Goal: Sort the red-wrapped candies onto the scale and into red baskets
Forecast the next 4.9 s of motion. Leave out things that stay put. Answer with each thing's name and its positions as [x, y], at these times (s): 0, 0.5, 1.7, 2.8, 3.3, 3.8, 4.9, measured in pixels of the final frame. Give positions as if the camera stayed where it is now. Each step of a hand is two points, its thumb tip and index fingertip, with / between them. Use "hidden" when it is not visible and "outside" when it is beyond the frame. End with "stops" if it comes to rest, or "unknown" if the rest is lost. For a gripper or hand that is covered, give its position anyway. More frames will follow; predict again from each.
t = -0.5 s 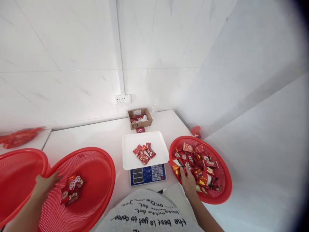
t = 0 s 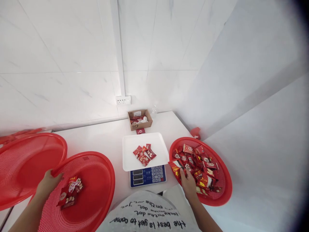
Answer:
red plastic basket: hidden [66, 200] [51, 191] stops
red plastic basket: [28, 168] [28, 168] [90, 136] [98, 133] stops
bunch of red candies: [141, 155] [141, 155] [141, 155] [139, 152] [118, 139] [104, 142] [104, 142]
dark red candy packet: [151, 153] [151, 153] [151, 153] [151, 153] [151, 153] [151, 153] [104, 141]

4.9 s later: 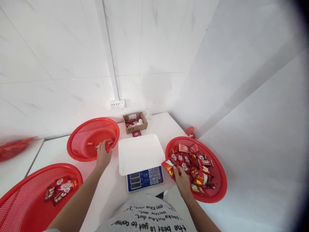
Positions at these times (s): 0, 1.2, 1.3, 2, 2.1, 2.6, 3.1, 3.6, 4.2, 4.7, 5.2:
dark red candy packet: [100, 147] [91, 151] stops
red and yellow candy packet: [168, 167] [138, 148] stops
red candy with round logo: hidden hidden hidden hidden hidden hidden [184, 152] [149, 148] stops
small red candy packet: hidden hidden hidden hidden hidden hidden hidden [146, 155] [146, 154] [142, 164] [143, 164]
red and brown candy packet: hidden hidden hidden hidden hidden hidden hidden [147, 162] hidden hidden [137, 161]
left hand: [111, 148]/[105, 140] [128, 168]/[126, 161] [127, 168]/[126, 161] [128, 165]/[126, 158] [128, 164]/[127, 158] [129, 165]/[127, 159] [129, 168]/[128, 161] [132, 171]/[132, 163] [151, 171]/[151, 158] [140, 172]/[142, 160] [141, 171]/[144, 164]
right hand: [174, 166]/[173, 168] [174, 170]/[175, 165] [175, 167]/[175, 165] [175, 161]/[180, 155] [175, 162]/[178, 156] [179, 163]/[176, 157] [179, 151]/[180, 148] [154, 151]/[154, 148] [167, 171]/[168, 162] stops

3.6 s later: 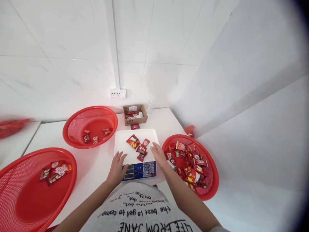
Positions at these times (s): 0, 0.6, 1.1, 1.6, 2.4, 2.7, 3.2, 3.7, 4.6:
small red candy packet: [141, 149] [142, 148] [137, 157] [138, 157] [140, 152] [139, 152] [140, 150] stops
red and brown candy packet: [142, 156] hidden hidden [132, 153] [130, 153] [130, 153] [131, 154] [132, 154] hidden
left hand: [126, 163]/[127, 155] [145, 165]/[147, 152] [134, 164]/[137, 154] [135, 164]/[139, 158] [137, 164]/[140, 152] [137, 163]/[139, 153] [139, 162]/[141, 151] [136, 163]/[138, 154] [145, 151]/[147, 141]
right hand: [151, 146]/[151, 143] [161, 167]/[163, 158] stops

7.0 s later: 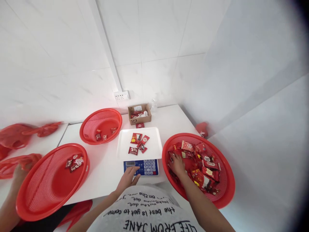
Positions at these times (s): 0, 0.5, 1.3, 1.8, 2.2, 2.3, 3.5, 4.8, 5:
red candy with white label: hidden [174, 159] [146, 165] [146, 165] [145, 166] [145, 166] [144, 165] stops
left hand: [138, 175]/[139, 168] [140, 172]/[142, 165] [144, 164]/[142, 167] [144, 162]/[142, 165] [146, 162]/[141, 166] [145, 161]/[141, 166] [141, 158]/[141, 169] [145, 163]/[144, 170] [145, 163]/[147, 166]
right hand: [171, 161]/[170, 154] [174, 159]/[171, 158] [146, 166]/[148, 163] [143, 166]/[145, 171] [143, 167]/[146, 173] [143, 167]/[146, 173] [143, 167]/[141, 172] [144, 164]/[145, 174] [144, 164]/[145, 174]

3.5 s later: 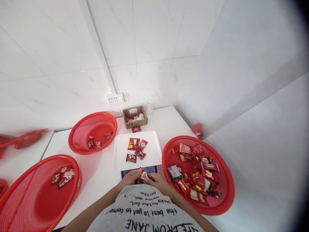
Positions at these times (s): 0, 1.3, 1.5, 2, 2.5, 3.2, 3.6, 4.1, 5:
left hand: [142, 168]/[142, 179] [146, 173]/[145, 180] [145, 173]/[147, 175] [145, 170]/[143, 177] [145, 171]/[146, 179] [145, 168]/[145, 178] [145, 170]/[142, 180] [145, 169]/[142, 178] [143, 169]/[143, 175]
right hand: [144, 178]/[142, 183] [145, 174]/[147, 185] [145, 174]/[146, 185] [144, 176]/[140, 177] [144, 178]/[139, 180] [145, 174]/[143, 180] [146, 172]/[146, 179] stops

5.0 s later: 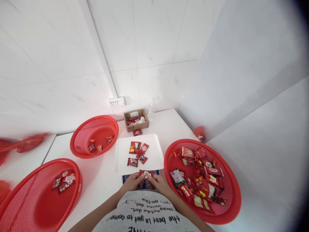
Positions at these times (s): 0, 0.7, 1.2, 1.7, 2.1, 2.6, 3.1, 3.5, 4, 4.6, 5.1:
red candy with white label: [146, 174] [147, 175] [146, 174] [145, 171] [132, 159] [130, 157] [131, 157] [132, 157] [132, 157] hidden hidden
left hand: [145, 174]/[145, 180] [144, 172]/[141, 178] [144, 172]/[140, 177] [143, 172]/[141, 172] [132, 158]/[128, 157] [128, 156]/[126, 154] [130, 159]/[127, 153] [133, 161]/[130, 156] [132, 160]/[130, 156] [141, 157]/[139, 148] [145, 161]/[145, 150]
right hand: [148, 175]/[147, 182] [147, 176]/[148, 182] [147, 175]/[147, 182] [148, 175]/[148, 181] [157, 171]/[155, 175] [159, 175]/[156, 169] stops

